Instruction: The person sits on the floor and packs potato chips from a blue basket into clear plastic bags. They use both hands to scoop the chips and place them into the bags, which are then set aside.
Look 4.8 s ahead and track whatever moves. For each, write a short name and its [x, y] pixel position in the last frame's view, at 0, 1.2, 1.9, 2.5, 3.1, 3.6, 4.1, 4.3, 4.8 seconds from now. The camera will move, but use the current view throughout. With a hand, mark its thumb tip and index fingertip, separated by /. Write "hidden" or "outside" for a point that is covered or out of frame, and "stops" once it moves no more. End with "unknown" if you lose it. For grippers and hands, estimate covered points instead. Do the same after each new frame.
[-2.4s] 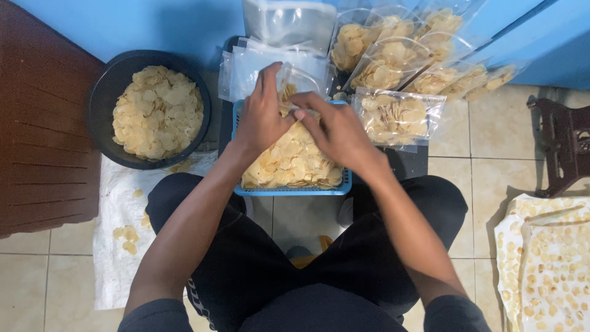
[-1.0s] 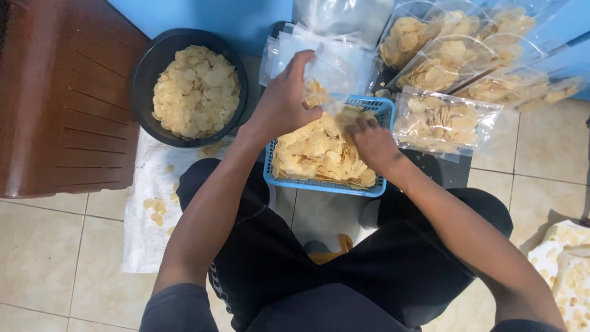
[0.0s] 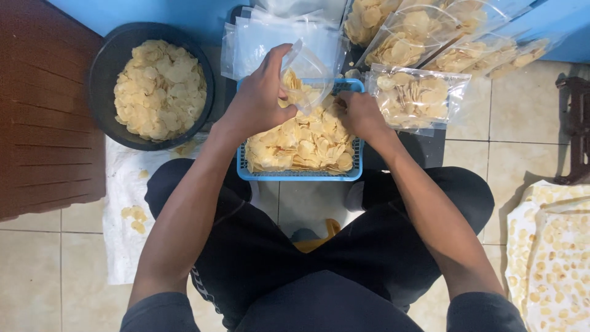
small stack of potato chips: hidden [338, 106] [345, 59] hidden hidden hidden hidden hidden hidden
small stack of potato chips: hidden hidden hidden hidden hidden hidden hidden [326, 117] [327, 87]
left hand: [298, 106]/[294, 49] [297, 109]/[294, 51] [299, 112]/[294, 50] [307, 116]/[299, 48] [304, 110]/[290, 44] [304, 110]/[292, 48] [305, 110]/[294, 48] [305, 111]/[296, 48] [305, 115]/[295, 49]
right hand: [342, 111]/[338, 106] [341, 104]/[336, 100] [351, 63]/[346, 50] [318, 76]/[316, 72] [334, 107]/[334, 106] [337, 117]/[330, 107] [331, 111]/[336, 109] [323, 118]/[330, 119] [334, 92]/[330, 88]

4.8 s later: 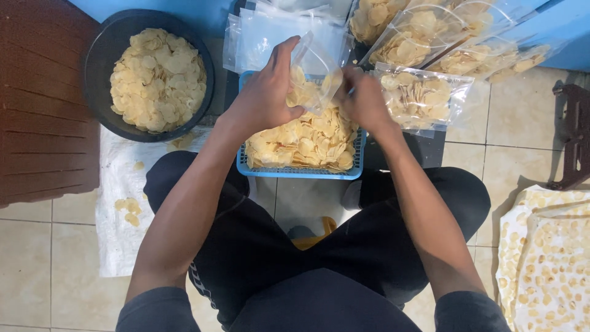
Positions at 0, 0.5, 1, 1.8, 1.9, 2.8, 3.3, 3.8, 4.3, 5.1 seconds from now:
clear plastic zip bag: [312, 77] [310, 78] [305, 64] [309, 68] [309, 68] [309, 70] stops
small stack of potato chips: [332, 83] [324, 66] hidden hidden hidden hidden hidden hidden hidden hidden
small stack of potato chips: hidden hidden hidden hidden hidden hidden [331, 105] [343, 83] [337, 52] [316, 51]
left hand: [309, 111]/[301, 43] [314, 112]/[305, 40] [312, 98]/[287, 20] [309, 104]/[294, 29] [310, 102]/[295, 29] [309, 105]/[295, 29] [309, 106]/[295, 29] [309, 107]/[294, 29] [314, 110]/[299, 32] [315, 111]/[301, 32]
right hand: [338, 89]/[334, 85] [324, 74]/[336, 63] [365, 72]/[352, 69] [348, 101]/[344, 94] [347, 94]/[351, 89] [334, 106]/[335, 106] [331, 114]/[335, 105] [349, 77]/[345, 71] [331, 54]/[351, 52] [316, 66]/[324, 65]

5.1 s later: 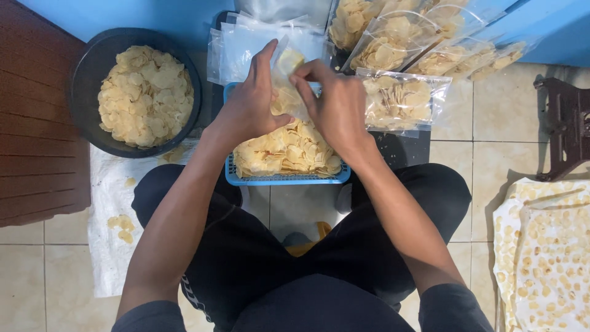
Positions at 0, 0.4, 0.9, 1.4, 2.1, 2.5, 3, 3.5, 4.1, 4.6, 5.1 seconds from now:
left hand: [298, 118]/[278, 44] [295, 111]/[268, 38] [295, 105]/[263, 34] [291, 106]/[262, 36] [293, 107]/[267, 37] [293, 107]/[266, 38] [292, 108]/[267, 38] [291, 113]/[269, 41] stops
right hand: [292, 76]/[300, 74] [326, 73]/[301, 67] [303, 140]/[302, 121] [322, 110]/[317, 105] [314, 126]/[314, 118] [313, 127]/[312, 117] [316, 128]/[318, 129] [312, 114]/[309, 104] [312, 110]/[310, 108] [304, 64]/[326, 56] [302, 68]/[291, 59]

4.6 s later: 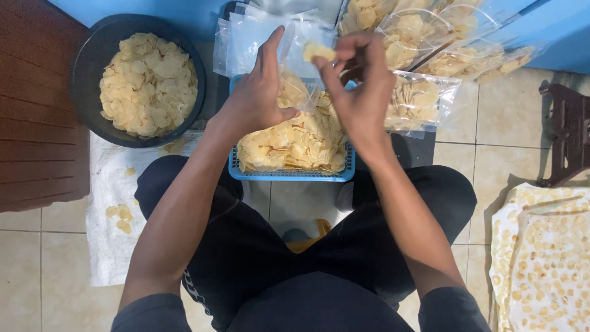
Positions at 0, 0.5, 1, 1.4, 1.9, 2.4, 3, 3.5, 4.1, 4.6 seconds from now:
small stack of potato chips: hidden hidden hidden hidden hidden hidden [311, 108] [333, 58] [296, 62] hidden
left hand: [303, 113]/[283, 32] [301, 110]/[282, 34] [301, 102]/[272, 28] [299, 104]/[270, 28] [300, 104]/[272, 29] [299, 105]/[271, 30] [299, 106]/[273, 31] [302, 111]/[274, 29] [302, 113]/[281, 33] [310, 97]/[277, 21]
right hand: [317, 59]/[340, 52] [315, 63]/[303, 54] [350, 116]/[341, 114] [338, 114]/[337, 115] [327, 104]/[328, 102] [311, 118]/[318, 111] [310, 109]/[311, 107] [334, 61]/[338, 45] [297, 60]/[311, 68] [305, 84]/[308, 67]

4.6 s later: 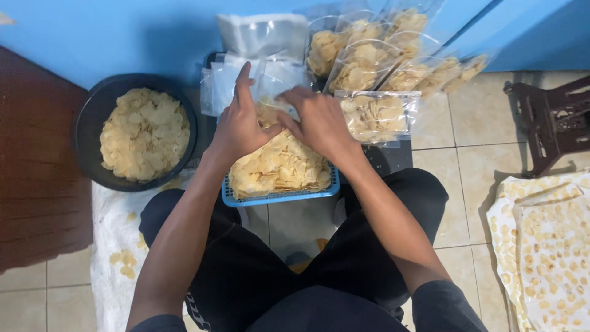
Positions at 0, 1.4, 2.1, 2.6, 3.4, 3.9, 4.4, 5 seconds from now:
clear plastic zip bag: [271, 100] [290, 102] [295, 115] [304, 124] [296, 121] [310, 130] [307, 130] [309, 126]
small stack of potato chips: hidden hidden hidden hidden hidden hidden [312, 170] [326, 123]
left hand: [286, 123]/[248, 65] [295, 132]/[274, 79] [298, 145]/[280, 93] [301, 144]/[291, 91] [288, 144]/[288, 86] [301, 151]/[308, 97] [299, 150]/[311, 96] [307, 152]/[308, 99]
right hand: [277, 113]/[278, 98] [300, 153]/[307, 143] [305, 159]/[305, 155] [323, 157]/[321, 151] [323, 164]/[325, 153] [315, 178]/[315, 179] [316, 170]/[320, 158] [329, 129]/[331, 117]

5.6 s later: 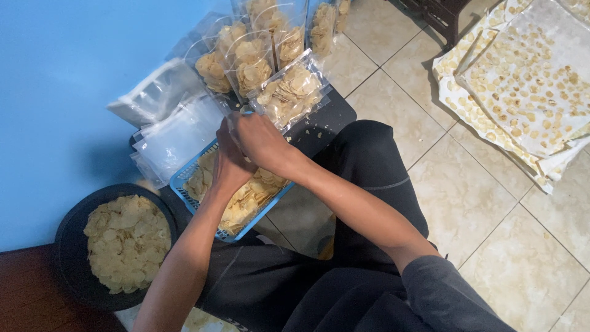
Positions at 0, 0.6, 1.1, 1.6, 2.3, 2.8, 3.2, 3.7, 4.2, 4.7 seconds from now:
clear plastic zip bag: [236, 131] [223, 129] [241, 142] [234, 156] [250, 144] [250, 146] [239, 154] [187, 157] [211, 153] [223, 149]
left hand: [258, 153]/[225, 113] [249, 148]/[201, 111] [250, 152]/[229, 141] [251, 173]/[230, 150] [272, 168]/[263, 142] [278, 165]/[243, 120] [263, 169]/[227, 133] [209, 155]/[165, 147] [236, 166]/[182, 144] [241, 167]/[193, 135]
right hand: [233, 132]/[236, 127] [221, 153]/[220, 132] [232, 117]/[240, 119] [233, 154]/[238, 151] [251, 131]/[257, 133] [249, 140]/[241, 134] [241, 155]/[242, 151] [242, 125]/[244, 122] [273, 183]/[252, 159] [271, 143]/[259, 141]

